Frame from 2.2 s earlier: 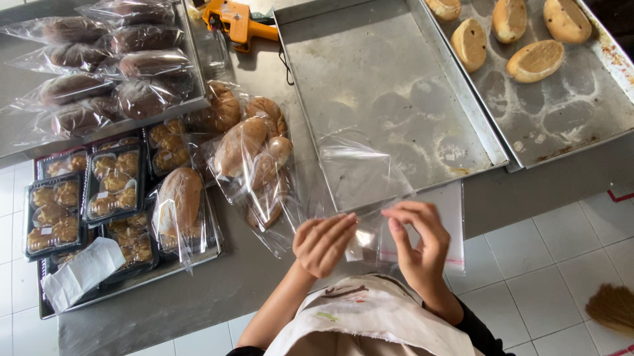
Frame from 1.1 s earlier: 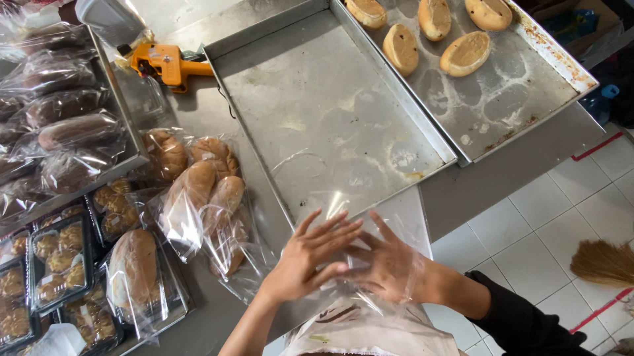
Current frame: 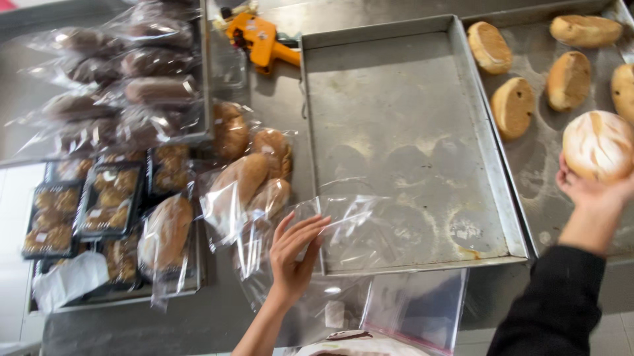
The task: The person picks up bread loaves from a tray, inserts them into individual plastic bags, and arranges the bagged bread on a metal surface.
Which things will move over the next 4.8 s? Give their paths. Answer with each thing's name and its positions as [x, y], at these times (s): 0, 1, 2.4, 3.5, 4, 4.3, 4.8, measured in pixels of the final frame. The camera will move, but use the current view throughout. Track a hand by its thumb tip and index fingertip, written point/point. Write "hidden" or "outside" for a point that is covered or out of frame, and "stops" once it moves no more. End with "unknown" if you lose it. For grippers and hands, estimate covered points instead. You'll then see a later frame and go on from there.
oval scored bread loaf: [598, 145] [398, 339] [341, 265] [161, 204] [154, 203] stops
clear plastic bag: [342, 227] [342, 283] [345, 259] [160, 217] [149, 219] stops
clear plastic bag: hidden hidden hidden hidden [410, 303] [381, 305] [304, 308]
left hand: [318, 235]/[326, 228] [324, 292]/[332, 285] [299, 300]/[299, 255] [129, 221]/[106, 236] [374, 296]/[372, 265] [353, 296]/[345, 297] [297, 303]/[309, 300]
right hand: outside/[586, 135] outside/[395, 336] [352, 316]/[350, 276] [375, 320]/[369, 304] [411, 307]/[426, 295] [400, 321]/[421, 301] [320, 321]/[328, 317]

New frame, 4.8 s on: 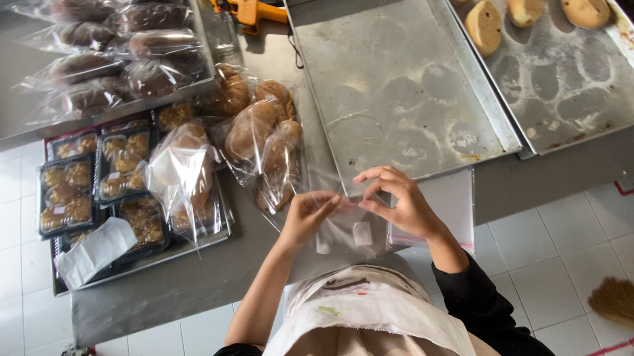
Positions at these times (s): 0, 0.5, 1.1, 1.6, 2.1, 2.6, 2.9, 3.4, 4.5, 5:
oval scored bread loaf: [483, 27] [483, 27] [483, 27] [483, 27] [471, 13] [503, 32] [451, 156] [410, 194] [362, 176] [242, 109]
clear plastic bag: [342, 213] [347, 195] [386, 237] [369, 188] [356, 141] [353, 130] [372, 132] [380, 193] [364, 182] [252, 124]
left hand: [337, 202]/[346, 201] [341, 212]/[343, 204] [394, 268]/[405, 220] [348, 180]/[357, 172] [331, 156]/[336, 146] [325, 139]/[328, 130] [344, 139]/[348, 132] [385, 193]/[387, 161] [363, 195]/[351, 174] [235, 141]/[243, 134]
right hand: [364, 203]/[370, 197] [355, 216]/[360, 197] [386, 261]/[381, 243] [415, 182]/[399, 167] [456, 24]/[477, 16] [526, 34]/[512, 39] [498, 135]/[474, 135] [445, 189]/[420, 188] [398, 195]/[378, 184] [346, 211]/[330, 200]

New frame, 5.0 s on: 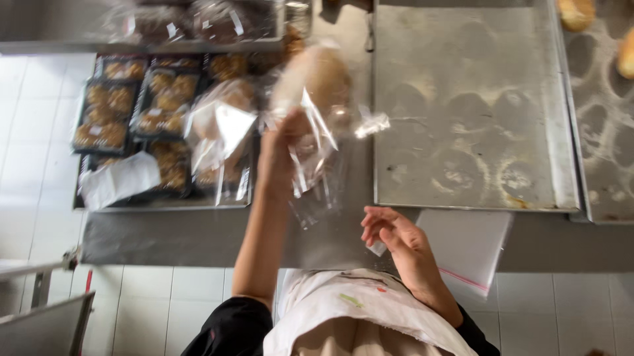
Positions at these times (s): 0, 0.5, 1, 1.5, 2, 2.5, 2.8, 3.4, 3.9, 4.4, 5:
oval scored bread loaf: [311, 89] [278, 93] stops
clear plastic bag: [317, 109] [273, 105] stops
clear plastic bag: hidden [468, 244] [468, 244] [468, 244] [471, 243] [478, 251] [507, 256] [431, 258] [509, 213] [611, 180] [540, 151]
left hand: [291, 119]/[301, 112] [403, 232]/[402, 219] [444, 265]/[458, 266] [449, 279]/[469, 277] [438, 266]/[447, 262] [456, 278]/[453, 275] [489, 269]/[492, 264] [452, 251]/[452, 236] [557, 153]/[551, 142] [633, 187]/outside [504, 170]/[512, 161]
right hand: [387, 228]/[372, 209] [523, 245]/[515, 232] [545, 301]/[536, 285] [536, 320]/[528, 303] [532, 337]/[526, 321] [519, 329]/[519, 316] [508, 312]/[536, 310] [481, 276]/[493, 270] [542, 202]/[564, 201] [590, 199]/[592, 174] outside

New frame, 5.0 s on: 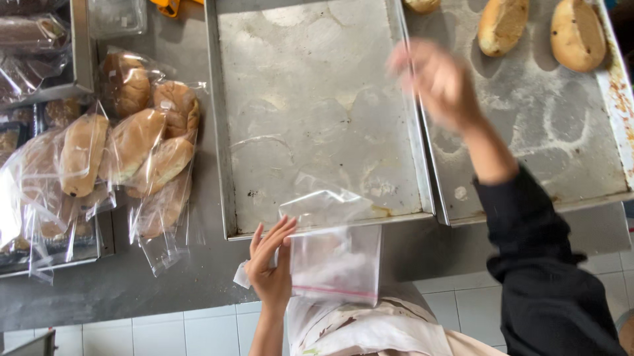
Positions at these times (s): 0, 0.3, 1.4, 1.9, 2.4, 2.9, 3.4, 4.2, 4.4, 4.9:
oval scored bread loaf: [422, 4] outside [432, 221] [393, 228] [348, 216] [269, 188] [178, 126] [190, 132] stops
clear plastic bag: [325, 213] [315, 230] [346, 200] [343, 210] [335, 206] [269, 191] [180, 135] [194, 140] stops
clear plastic bag: hidden hidden hidden hidden hidden hidden [321, 276] [334, 267] [334, 269] [329, 279]
left hand: [290, 237]/[295, 228] [280, 248]/[283, 239] [301, 204]/[309, 198] [323, 225]/[330, 215] [291, 224]/[254, 210] [269, 220]/[260, 196] [156, 137]/[163, 137] [337, 281]/[339, 274] [329, 287]/[330, 286] [330, 293]/[338, 284]
right hand: [411, 84]/[405, 62] [409, 15]/outside [486, 223]/[457, 216] [440, 232]/[410, 219] [388, 229]/[358, 216] [289, 221]/[287, 197] [324, 239]/[314, 225] [361, 267]/[355, 264] [351, 285]/[348, 280] [357, 260]/[347, 244]

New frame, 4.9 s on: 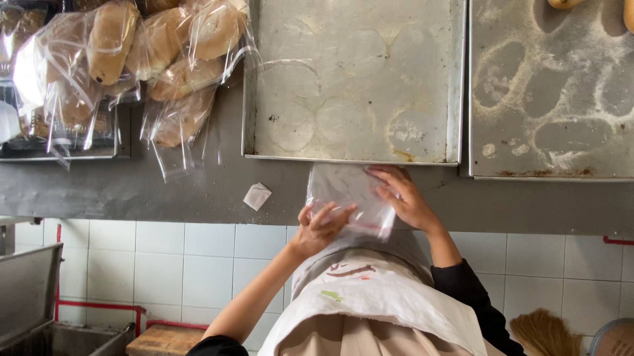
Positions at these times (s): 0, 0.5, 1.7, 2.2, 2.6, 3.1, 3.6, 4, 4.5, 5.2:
oval scored bread loaf: [565, 3] [565, 3] [565, 3] [565, 3] [565, 3] [565, 3] [565, 3] [565, 3] [565, 3] outside
clear plastic bag: [349, 203] [344, 224] [364, 224] [389, 218] [393, 203] [385, 215] [395, 222] [423, 231] [415, 202] [377, 164]
left hand: [345, 220]/[355, 211] [356, 262]/[346, 251] [364, 204]/[368, 196] [394, 206]/[393, 204] [381, 199]/[389, 203] [382, 209]/[376, 205] [386, 189]/[386, 198] [394, 214]/[405, 218] [394, 200]/[403, 195] [354, 172]/[358, 163]
right hand: [380, 190]/[371, 175] [369, 194]/[355, 174] [390, 206]/[399, 190] [410, 210]/[413, 172] [427, 182]/[421, 189] [422, 214]/[429, 197] [399, 240]/[397, 211] [406, 260]/[405, 247] [439, 243]/[420, 220] outside

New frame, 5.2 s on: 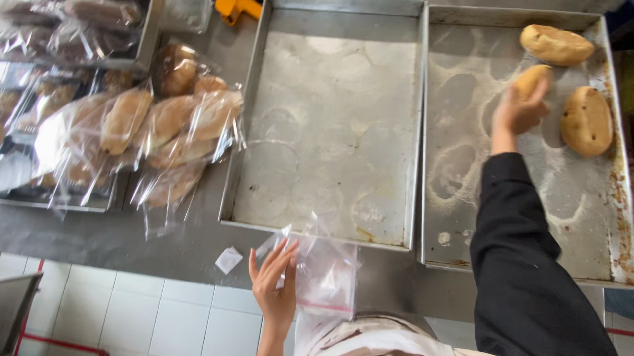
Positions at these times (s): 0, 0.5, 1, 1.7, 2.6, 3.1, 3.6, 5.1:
oval scored bread loaf: [530, 83] [410, 261] [358, 329] [320, 309] [188, 276] [150, 242] [141, 264] [141, 264]
clear plastic bag: [315, 255] [336, 260] [338, 296] [330, 304] [196, 280] [152, 251] [145, 274] [145, 274]
clear plastic bag: hidden hidden hidden hidden [298, 290] [298, 290] [298, 290] [289, 303]
left hand: [293, 260]/[297, 252] [306, 247]/[313, 238] [331, 301]/[344, 285] [301, 293]/[265, 244] [196, 293]/[194, 269] [161, 257]/[126, 258] [307, 320]/[315, 306] [296, 342]/[302, 338]
right hand: [514, 80]/[552, 70] [458, 247]/[405, 233] [401, 295]/[374, 286] [349, 316]/[341, 282] [229, 297]/[229, 275] [293, 287]/[287, 280] [377, 281]/[371, 274] [317, 281]/[310, 255]

